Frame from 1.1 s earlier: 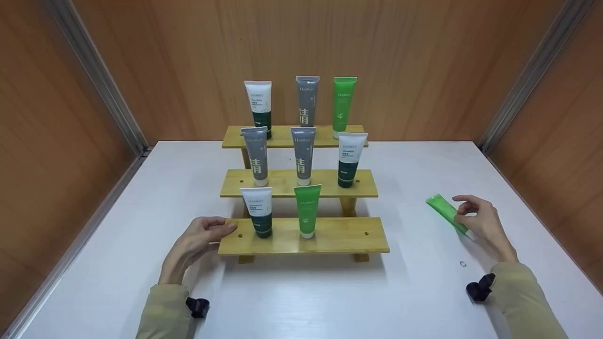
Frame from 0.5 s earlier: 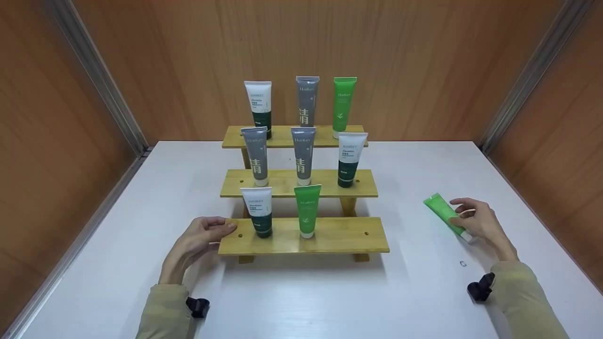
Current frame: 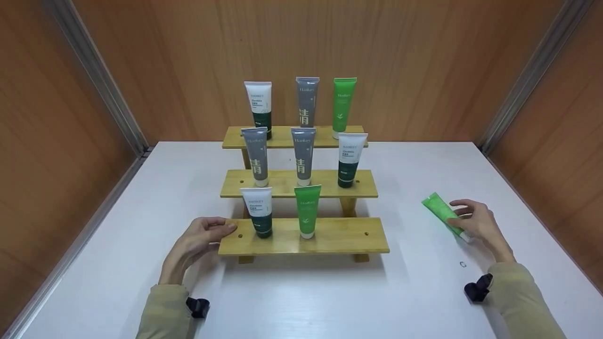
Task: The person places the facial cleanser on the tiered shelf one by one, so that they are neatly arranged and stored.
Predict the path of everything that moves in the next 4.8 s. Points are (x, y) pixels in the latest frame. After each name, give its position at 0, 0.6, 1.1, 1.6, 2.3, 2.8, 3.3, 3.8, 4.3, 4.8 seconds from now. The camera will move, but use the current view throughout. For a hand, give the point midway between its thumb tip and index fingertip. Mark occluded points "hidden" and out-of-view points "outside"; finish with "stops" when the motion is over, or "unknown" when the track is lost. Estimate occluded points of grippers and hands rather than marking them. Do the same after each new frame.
green facial cleanser tube: (445, 214) (441, 210) (433, 204) (426, 199) (416, 197) (406, 197) (393, 200) (381, 203) (366, 207) (357, 211)
right hand: (445, 212) (440, 207) (433, 202) (426, 201) (412, 198) (401, 199) (388, 203) (374, 204) (360, 207) (352, 210)

